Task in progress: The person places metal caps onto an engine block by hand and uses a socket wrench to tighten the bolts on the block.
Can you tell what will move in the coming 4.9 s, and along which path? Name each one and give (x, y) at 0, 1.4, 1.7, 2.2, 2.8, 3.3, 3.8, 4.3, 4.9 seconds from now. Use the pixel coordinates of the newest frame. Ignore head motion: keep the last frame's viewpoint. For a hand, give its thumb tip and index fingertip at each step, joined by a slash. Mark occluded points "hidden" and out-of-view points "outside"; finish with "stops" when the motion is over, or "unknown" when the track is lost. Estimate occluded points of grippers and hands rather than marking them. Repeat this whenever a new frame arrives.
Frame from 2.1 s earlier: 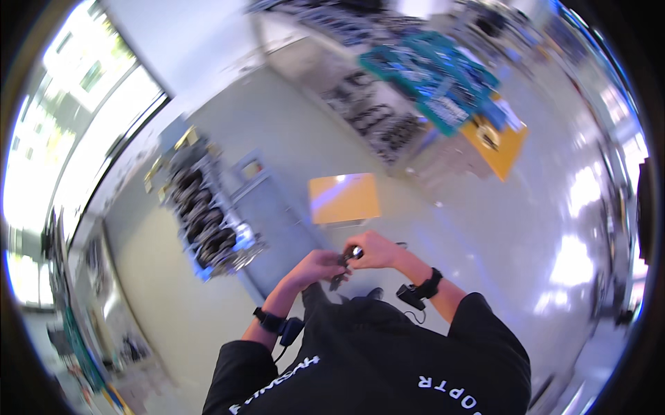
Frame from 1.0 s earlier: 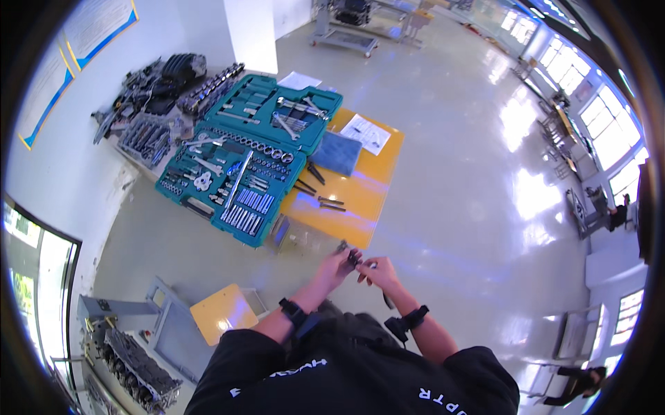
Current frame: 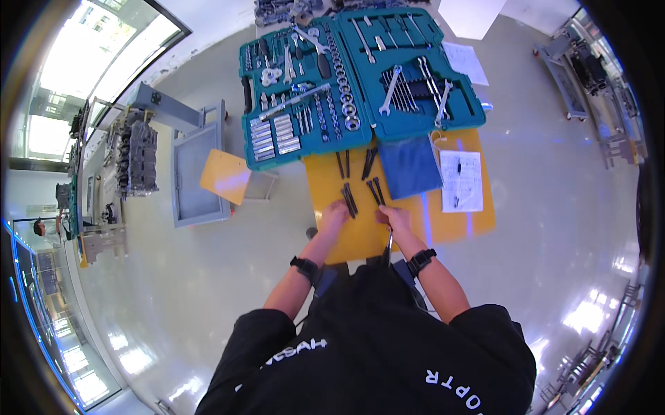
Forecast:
ratchet socket wrench with black grip: (390, 239) (379, 255) (336, 253) (316, 250) (233, 211) hidden hidden hidden (166, 228)
pair of long black bolts: hidden hidden hidden hidden hidden hidden (120, 130) (128, 127) (139, 180)
left hand: (345, 206)/(346, 201) (324, 246)/(330, 244) (268, 279)/(274, 276) (197, 294)/(201, 290) (122, 209)/(125, 209) (127, 138)/(127, 136) (122, 129)/(122, 126) (130, 129)/(129, 126) (139, 177)/(143, 175)
right hand: (382, 204)/(382, 206) (358, 230)/(360, 232) (316, 235)/(324, 218) (293, 244)/(298, 245) (218, 199)/(222, 199) (229, 267)/(231, 269) (193, 262)/(194, 265) (187, 261)/(189, 264) (161, 223)/(167, 225)

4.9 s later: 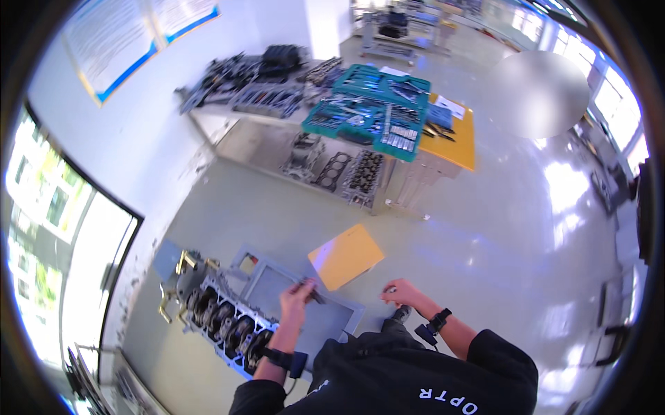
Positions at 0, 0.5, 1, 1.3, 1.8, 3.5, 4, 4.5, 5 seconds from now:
ratchet socket wrench with black grip: (393, 293) (458, 270) (480, 225) (474, 206) (481, 160) (476, 138) (461, 136) stops
pair of long black bolts: (310, 292) (443, 255) (465, 223) (454, 190) (460, 153) (455, 135) stops
left hand: (311, 284)/(311, 280) (444, 246)/(445, 245) (464, 212)/(463, 208) (453, 180)/(450, 177) (457, 147)/(453, 148) (463, 134)/(454, 136) stops
right hand: (383, 297)/(386, 296) (447, 266)/(446, 271) (471, 220)/(470, 226) (462, 190)/(460, 195) (466, 152)/(465, 155) (461, 137)/(461, 140) (455, 136)/(451, 136) stops

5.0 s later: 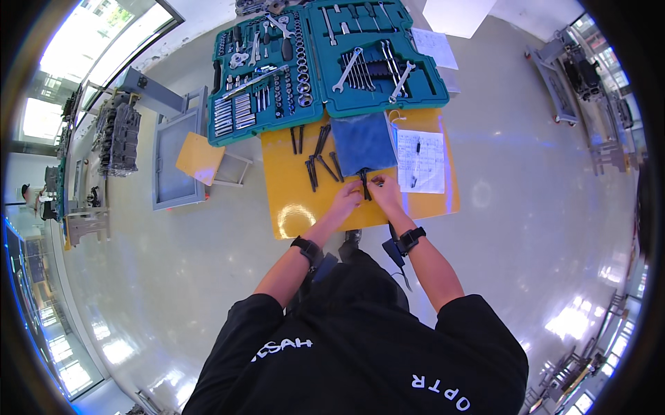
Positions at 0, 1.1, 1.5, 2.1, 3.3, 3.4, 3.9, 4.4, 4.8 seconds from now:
ratchet socket wrench with black grip: (382, 194) (308, 208) (311, 188) (345, 182) (423, 237) (419, 226) (311, 211) (259, 267) (222, 274)
left hand: (363, 193)/(362, 180) (314, 208)/(313, 210) (319, 191)/(321, 189) (349, 180)/(354, 173) (364, 146)/(366, 137) (364, 148)/(365, 136) (307, 182)/(311, 185) (243, 253)/(246, 254) (204, 264)/(209, 262)
right hand: (368, 180)/(373, 180) (354, 142)/(351, 122) (356, 140)/(353, 121) (396, 142)/(372, 136) (425, 219)/(416, 221) (421, 210)/(413, 211) (340, 171)/(345, 170) (367, 133)/(368, 135) (289, 163)/(296, 150)

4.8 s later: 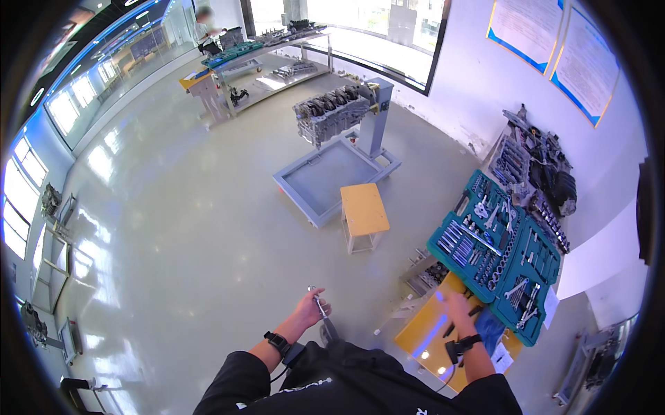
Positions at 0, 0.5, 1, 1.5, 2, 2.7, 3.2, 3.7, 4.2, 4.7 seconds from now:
ratchet socket wrench with black grip: (323, 312) (289, 259) (279, 184) (282, 140) (311, 125) (311, 125) (307, 124) (290, 133) (295, 123) (320, 84)
left hand: (320, 290)/(323, 293) (267, 233)/(284, 236) (252, 185)/(259, 191) (235, 166)/(240, 168) (279, 114)/(281, 114) (298, 114)/(300, 111) stops
right hand: (447, 306)/(454, 302) (298, 275)/(301, 276) (270, 184)/(276, 190) (277, 136)/(280, 140) (306, 122)/(310, 123) (309, 123)/(313, 123) (312, 119)/(311, 123) (283, 138)/(281, 135) (286, 131)/(285, 128) (333, 81)/(326, 84)

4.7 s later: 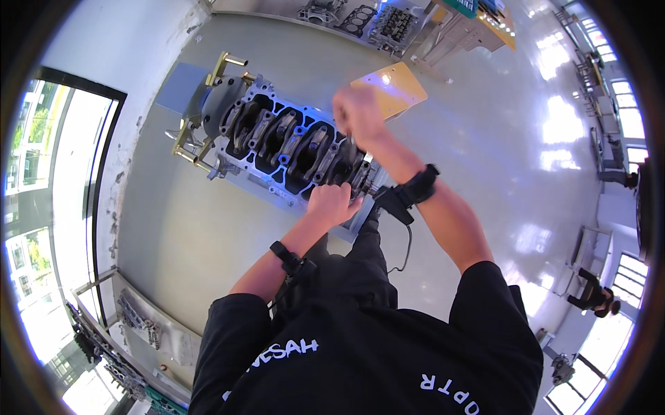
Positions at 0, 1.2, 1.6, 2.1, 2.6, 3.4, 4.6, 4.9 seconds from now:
ratchet socket wrench with black grip: (350, 130) (412, 121) (368, 151) (446, 168) (346, 96) (390, 169) (349, 112) (392, 157)
right hand: (344, 89)/(351, 109) (456, 95)/(449, 109) (375, 111)/(379, 128) (464, 132)/(464, 148) (373, 52)/(375, 71) (372, 144)/(380, 155) (358, 67)/(367, 87) (404, 120)/(409, 136)

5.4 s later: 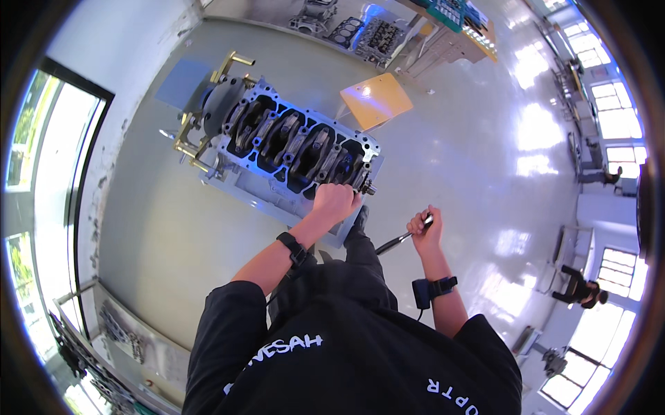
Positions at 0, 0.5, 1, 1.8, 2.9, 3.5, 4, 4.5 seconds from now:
ratchet socket wrench with black grip: (405, 236) (379, 227) (368, 217) (403, 237) (410, 186) (362, 146) (331, 153) (338, 154)
left hand: (359, 196)/(344, 199) (357, 196)/(340, 198) (357, 194)/(342, 199) (347, 194)/(330, 193) (348, 198)/(328, 196) (337, 210)/(328, 205) (312, 187)/(304, 189) (327, 190)/(319, 191)
right hand: (432, 204)/(427, 217) (383, 188)/(376, 194) (372, 177)/(369, 184) (403, 205)/(399, 211) (447, 192)/(438, 197) (366, 120)/(370, 138) (332, 129)/(345, 140) (339, 140)/(346, 155)

